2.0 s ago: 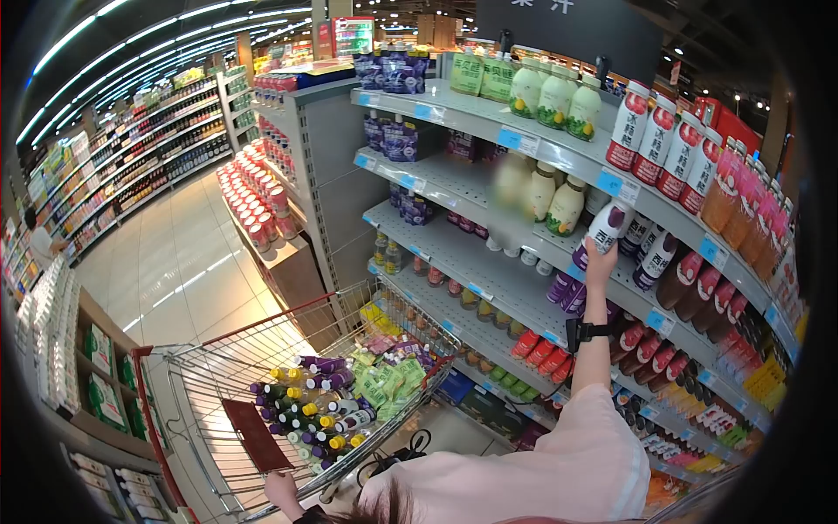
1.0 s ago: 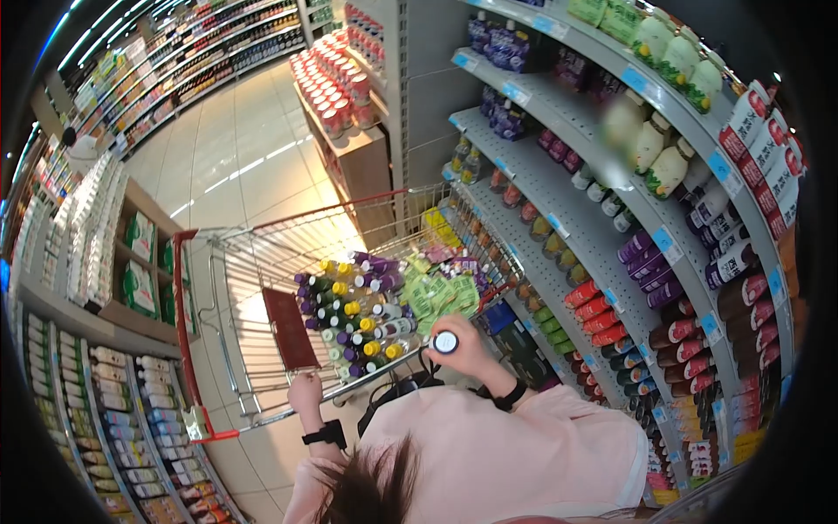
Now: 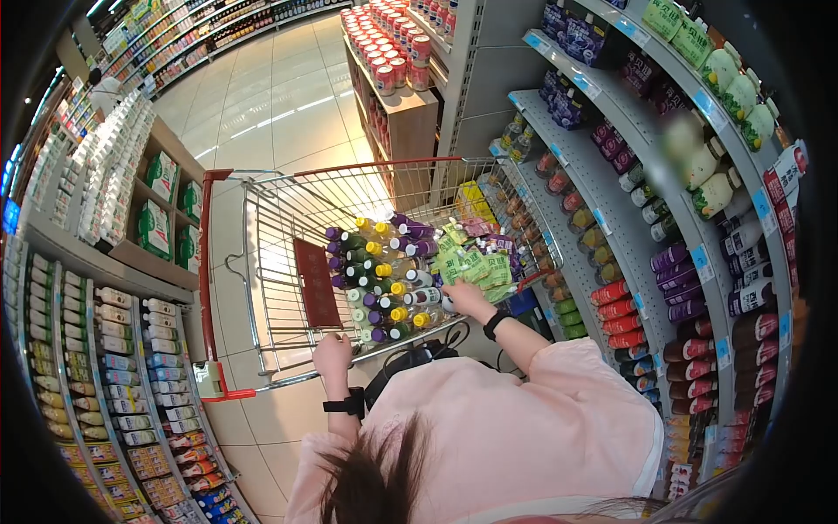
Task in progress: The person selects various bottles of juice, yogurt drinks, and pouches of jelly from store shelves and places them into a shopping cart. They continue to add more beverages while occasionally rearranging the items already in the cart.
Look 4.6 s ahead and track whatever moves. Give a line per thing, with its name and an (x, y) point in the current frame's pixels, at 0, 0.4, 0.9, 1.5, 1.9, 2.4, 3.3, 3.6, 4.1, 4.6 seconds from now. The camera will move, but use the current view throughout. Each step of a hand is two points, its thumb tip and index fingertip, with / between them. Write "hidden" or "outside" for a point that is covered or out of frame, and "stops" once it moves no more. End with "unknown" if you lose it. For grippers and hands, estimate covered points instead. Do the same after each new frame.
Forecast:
white prune drink bottle with purple label: (449, 301) (446, 288) (443, 272) (438, 270) (439, 270) (441, 271) (431, 273) stops
wire shopping cart with red trim: (373, 265) (373, 269) (372, 267) (384, 268) (390, 267) (390, 264) (386, 265) (374, 267) (364, 261) (388, 251)
left hand: (345, 337)/(338, 341) (344, 335)/(338, 338) (345, 337)/(338, 340) (346, 338)/(339, 340) (347, 340)/(339, 341) (346, 340)/(339, 343) (347, 341)/(339, 344) (340, 334)/(335, 339) (324, 327)/(323, 333) (313, 317)/(305, 321)
right hand: (453, 301)/(447, 293) (449, 313)/(440, 312) (447, 307)/(444, 303) (451, 299)/(450, 296) (459, 297)/(458, 295) (464, 298)/(463, 297) (462, 300)/(462, 299) (454, 305)/(456, 298) (444, 309)/(449, 305) (431, 311)/(434, 312)

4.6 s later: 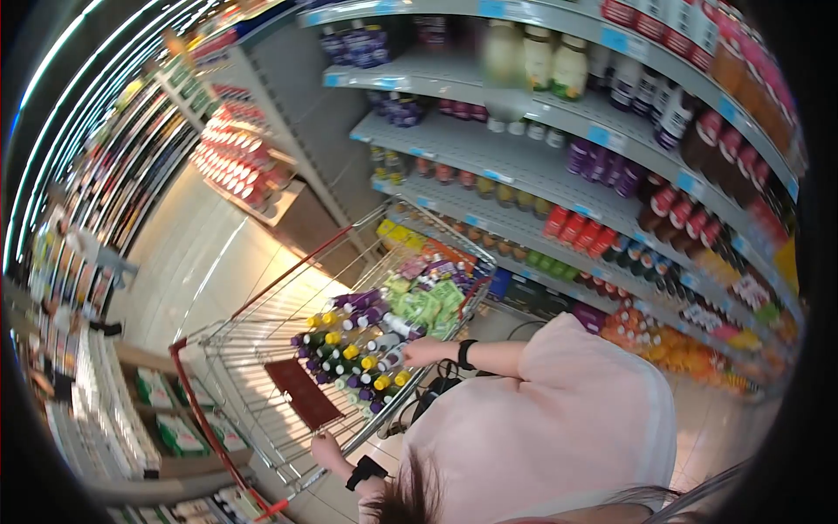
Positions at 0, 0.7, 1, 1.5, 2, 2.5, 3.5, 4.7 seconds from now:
wire shopping cart with red trim: (340, 343) (322, 359) (313, 355) (342, 352) (364, 356) (364, 355) (352, 351) (356, 354)
pink jelly pouch: hidden hidden (417, 269) (417, 269) (413, 269) (421, 278) (426, 328) (426, 328)
light green jelly pouch: hidden hidden hidden (388, 285) (388, 285) (388, 285) (388, 285) (394, 309)
left hand: (326, 431)/(325, 438) (325, 430)/(324, 439) (313, 430)/(315, 439) (307, 434)/(307, 441) stops
right hand: (408, 365)/(412, 362) (402, 373)/(404, 370) (424, 321)/(420, 309) (420, 293)/(412, 275) (411, 293)/(391, 274) (414, 290)/(399, 278) (391, 289)/(389, 280) (388, 305)/(389, 302)

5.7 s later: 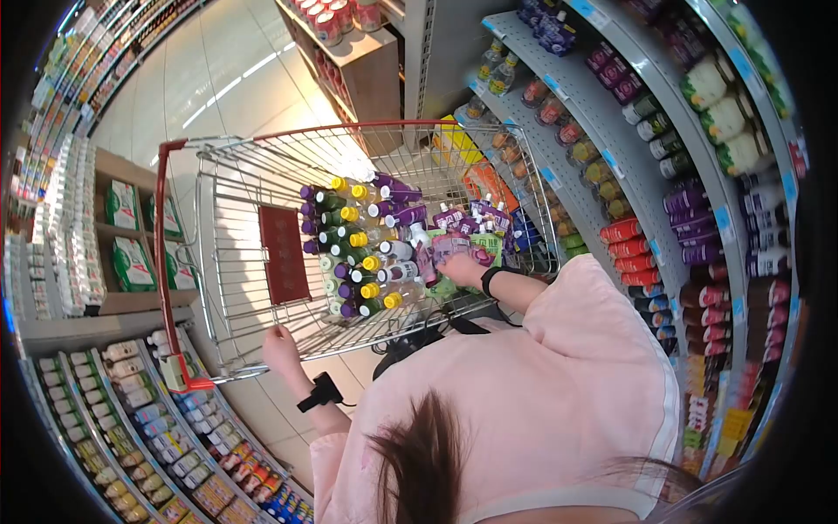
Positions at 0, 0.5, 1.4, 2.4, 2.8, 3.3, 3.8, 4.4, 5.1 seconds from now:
wire shopping cart with red trim: (354, 246) (348, 248) (352, 246) (363, 235) (362, 230) (355, 237) (347, 250) stops
pink jelly pouch: (448, 249) (471, 260) (471, 260) (446, 180) (445, 185) (440, 256) (459, 257) stops
light green jelly pouch: (448, 283) (444, 267) (438, 246) stops
right hand: (451, 276)/(448, 270) (440, 301)/(443, 291) (455, 295)/(460, 294) (458, 194)/(460, 187) (456, 194)/(456, 191) (454, 256)/(457, 255) (504, 270)/(506, 272) stops

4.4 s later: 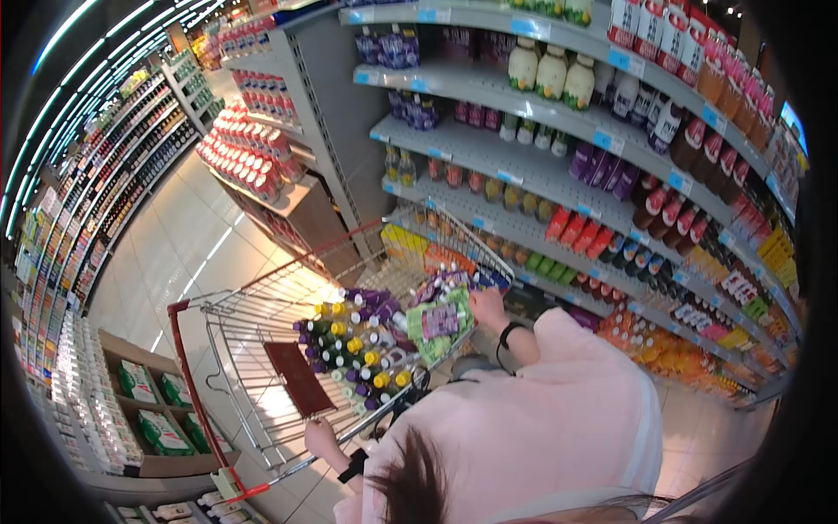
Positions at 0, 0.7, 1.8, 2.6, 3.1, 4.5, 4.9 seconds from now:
wire shopping cart with red trim: (340, 341) (336, 341) (365, 333) (361, 331) (359, 332) (361, 336) (375, 328)
right hand: (471, 299)/(475, 302) (470, 299)/(475, 304) (472, 299)/(476, 306) (472, 298)/(476, 305) (471, 298)/(476, 305) (469, 308)/(476, 311) (493, 287)/(493, 288)

